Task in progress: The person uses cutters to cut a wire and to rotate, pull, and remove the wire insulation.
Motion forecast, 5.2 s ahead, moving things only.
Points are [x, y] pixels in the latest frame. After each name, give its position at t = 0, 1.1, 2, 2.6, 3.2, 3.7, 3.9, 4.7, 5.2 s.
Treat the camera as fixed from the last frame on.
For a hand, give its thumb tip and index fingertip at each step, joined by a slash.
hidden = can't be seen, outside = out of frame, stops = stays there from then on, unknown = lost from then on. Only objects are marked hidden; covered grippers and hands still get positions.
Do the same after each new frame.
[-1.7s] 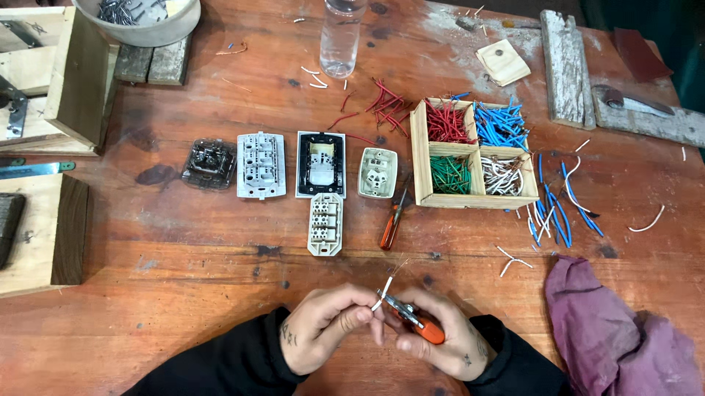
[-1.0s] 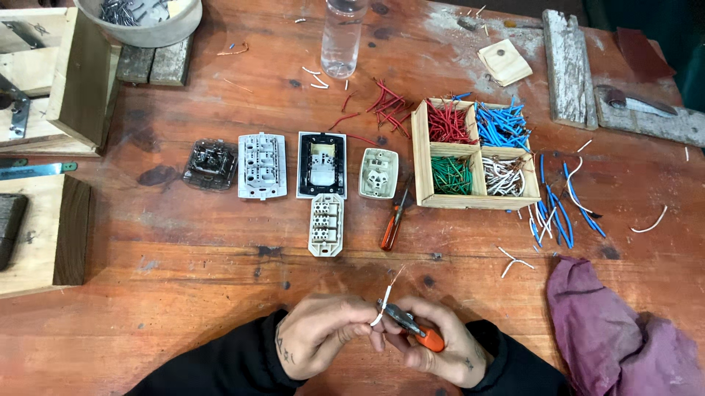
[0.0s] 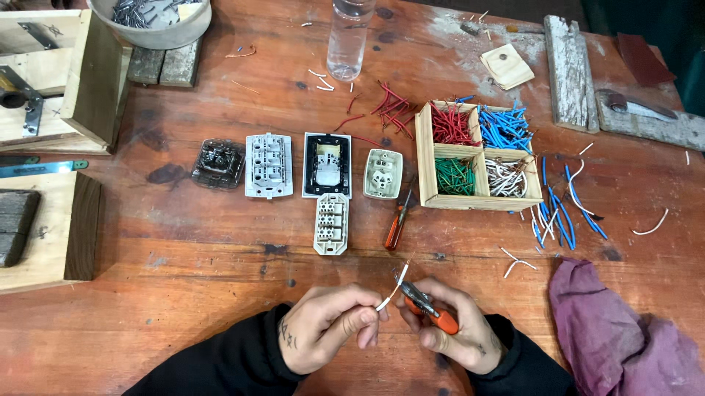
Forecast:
orange-handled cutters: [428, 309] [497, 261] [440, 292] [422, 304] [422, 302] [419, 306] [419, 306] [413, 312] [414, 315]
white wire with copper core: [384, 303] [375, 284] [377, 275] [380, 280] [393, 267] stops
short white insulation piece: [403, 273] hidden [429, 234] stops
left hand: [369, 313]/[382, 318] [370, 297]/[380, 292] [367, 291]/[366, 286] [375, 295]/[372, 283] [372, 288]/[369, 297] [374, 292]/[370, 298] [373, 292]/[368, 300] [372, 292]/[369, 295] [371, 298]/[373, 298]
right hand: [426, 339]/[399, 305] [492, 283]/[459, 246] [421, 298]/[430, 257] [409, 311]/[414, 280] [404, 309]/[410, 281] [401, 313]/[406, 284] [399, 314]/[405, 283] [396, 319]/[402, 288] [395, 323]/[397, 301]

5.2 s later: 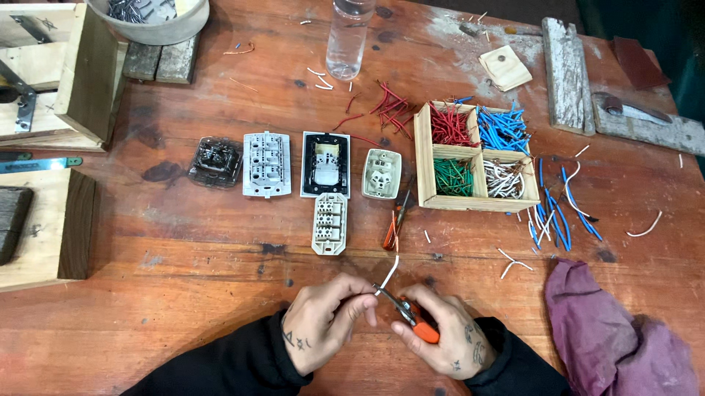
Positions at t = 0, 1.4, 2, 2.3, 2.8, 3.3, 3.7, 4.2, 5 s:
orange-handled cutters: [413, 318] [414, 321] [410, 316] [411, 320] [417, 323] [419, 331] [430, 323] [423, 316] [424, 313]
white wire with copper core: [391, 272] [390, 276] [382, 269] [387, 274] [390, 279] [386, 289] [395, 295] [394, 278] [393, 278]
left hand: [370, 302]/[372, 301] [375, 298]/[370, 322] [380, 308]/[369, 293] [370, 304]/[370, 309] [371, 303]/[374, 315] [367, 318]/[372, 330] [373, 320]/[376, 331] [374, 307]/[364, 326] [375, 315]/[363, 327]
right hand: [394, 325]/[396, 304] [392, 330]/[397, 308] [390, 328]/[401, 300] [390, 332]/[398, 306] [399, 343]/[389, 320] [418, 367]/[398, 342] [412, 346]/[402, 308] [407, 334]/[398, 315] [422, 345]/[395, 304]

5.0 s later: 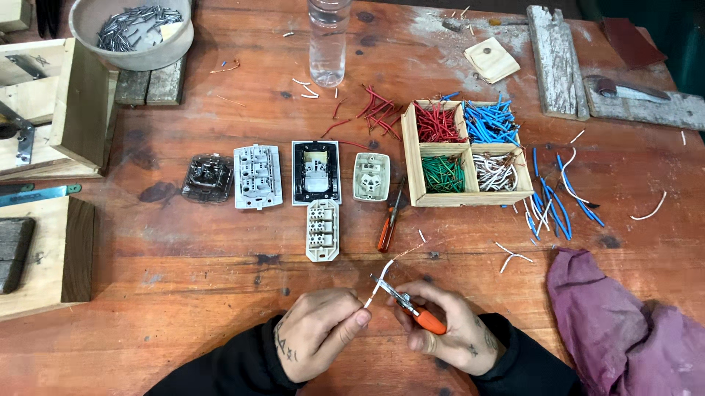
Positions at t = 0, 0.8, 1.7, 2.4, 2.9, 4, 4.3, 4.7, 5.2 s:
orange-handled cutters: [415, 310] [417, 306] [430, 298] [404, 316] [403, 320] [412, 308] [436, 282] [437, 288] [414, 303]
white wire with copper core: [381, 277] [382, 278] [376, 284] [373, 287] [367, 296] [376, 287] [407, 255] [406, 258] [382, 278]
left hand: [363, 315]/[354, 329] [349, 308]/[375, 284] [366, 305]/[351, 320] [361, 309]/[345, 322] [361, 321]/[345, 329] [363, 331]/[347, 337] [355, 309]/[350, 320] [365, 307]/[362, 304] [385, 314]/[371, 292]
right hand: [412, 342]/[388, 304] [402, 329]/[397, 293] [412, 317]/[405, 288] [393, 344]/[385, 303] [401, 350]/[381, 308] [410, 339]/[386, 299] [426, 305]/[412, 273] [425, 308]/[410, 273] [399, 322]/[392, 287]

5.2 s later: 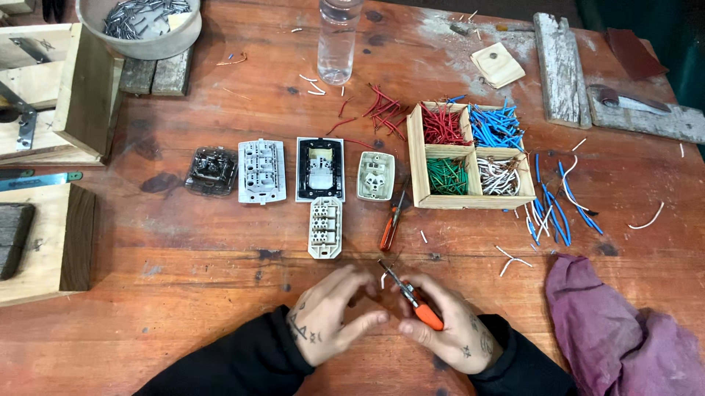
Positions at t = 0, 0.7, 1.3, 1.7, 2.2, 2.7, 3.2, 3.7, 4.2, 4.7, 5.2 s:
orange-handled cutters: [416, 305] [415, 305] [415, 305] [421, 298] [420, 271] [409, 265] stops
white wire with copper core: [384, 279] [386, 287] [380, 272] [377, 270] [384, 280] [390, 314] [394, 313] [398, 312] [380, 315] [383, 303] [379, 309]
left hand: [387, 315]/[373, 293] [386, 314]/[380, 287] [370, 297]/[372, 300] [361, 288]/[366, 288] [365, 294]/[368, 287] [395, 332]/[387, 307] [391, 324]/[373, 338] [391, 323]/[376, 337] [392, 330]/[385, 318] [379, 309]/[378, 302] [379, 309]/[372, 301]
right hand: [400, 324]/[394, 289] [402, 326]/[392, 290] [395, 324]/[403, 278] [402, 326]/[415, 275] [412, 293]/[412, 262] [404, 305]/[391, 307] [404, 300]/[417, 318] [410, 296]/[427, 314] [398, 303]/[401, 309] [404, 305]/[403, 277] [389, 309]/[392, 309]

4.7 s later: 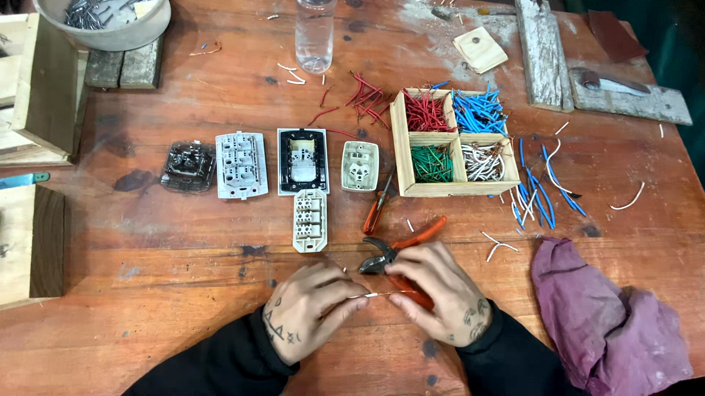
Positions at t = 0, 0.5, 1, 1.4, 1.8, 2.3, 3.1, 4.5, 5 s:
white wire with copper core: [370, 295] [367, 301] [370, 308] [368, 302] [367, 306] [372, 323] [375, 320] [387, 321] [370, 339]
left hand: [366, 301]/[365, 294] [367, 301]/[360, 293] [358, 294]/[363, 295] [367, 305]/[357, 299] [369, 304]/[350, 302] [373, 330]/[363, 343] [374, 330]/[364, 339] [384, 332]/[361, 348] [383, 315]/[379, 331]
right hand: [392, 295]/[390, 267] [376, 300]/[380, 300] [379, 307]/[385, 315] [377, 301]/[378, 299] [373, 306]/[373, 298] [397, 323]/[400, 340] [404, 321]/[403, 333] [392, 301]/[412, 318] [385, 304]/[401, 320]

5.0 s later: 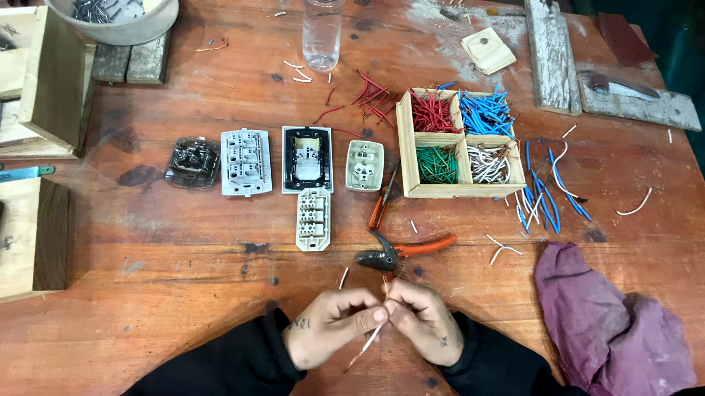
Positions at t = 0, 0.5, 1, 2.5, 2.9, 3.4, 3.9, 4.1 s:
white wire with copper core: [371, 339] [369, 329] [355, 317] [340, 352] [346, 349] [360, 334] [371, 327] [368, 320]
left hand: [385, 315]/[381, 331] [387, 312]/[382, 324] [366, 300]/[365, 314] [365, 348]/[354, 366] [375, 343]/[360, 365] [371, 331]/[345, 348] [374, 321]/[358, 342] [369, 319]/[349, 338]
right hand: [387, 304]/[403, 321] [391, 299]/[400, 322] [419, 284]/[401, 282] [360, 357]/[368, 364] [376, 338]/[387, 355] [395, 323]/[403, 347] [383, 322]/[393, 337] [377, 319]/[389, 332]

